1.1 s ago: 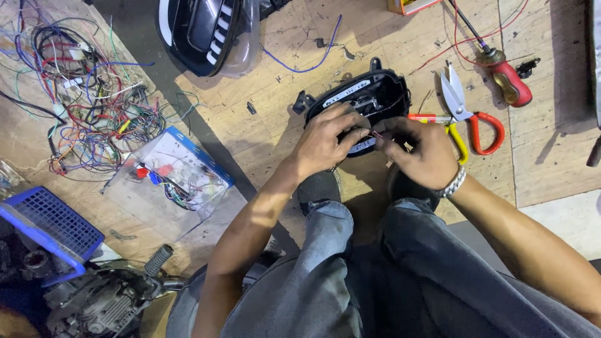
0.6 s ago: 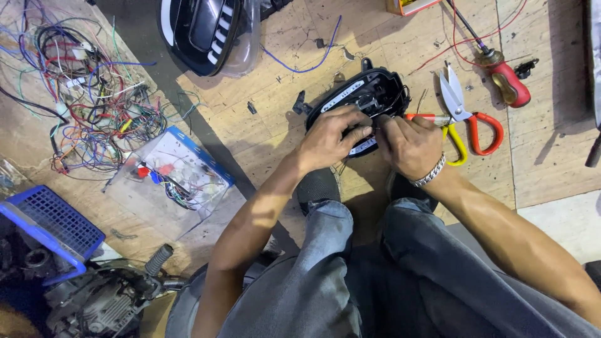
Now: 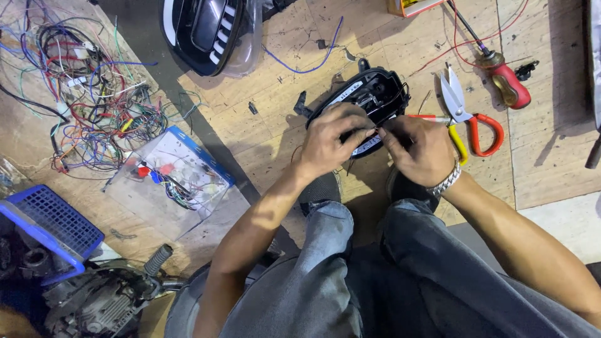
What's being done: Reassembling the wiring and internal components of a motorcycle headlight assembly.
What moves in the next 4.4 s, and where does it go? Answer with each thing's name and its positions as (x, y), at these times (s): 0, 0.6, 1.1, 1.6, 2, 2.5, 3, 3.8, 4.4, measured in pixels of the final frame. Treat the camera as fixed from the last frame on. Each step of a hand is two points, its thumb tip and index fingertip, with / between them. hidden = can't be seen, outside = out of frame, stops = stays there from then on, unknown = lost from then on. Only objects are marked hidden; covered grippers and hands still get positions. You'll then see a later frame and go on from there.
left hand: (369, 130)/(370, 127) (367, 129)/(371, 125) (366, 130)/(365, 131) (366, 129)/(369, 127) (371, 131)/(377, 113) (372, 127)/(367, 102) (369, 123)/(358, 114) (362, 138)/(367, 128) (369, 142)/(368, 132)
right hand: (386, 132)/(390, 133) (383, 129)/(386, 126) (373, 129)/(375, 133) (378, 134)/(389, 135) (387, 122)/(393, 106) (381, 131)/(382, 129) (383, 128)/(385, 133) (375, 133)/(376, 127) (376, 144)/(376, 139)

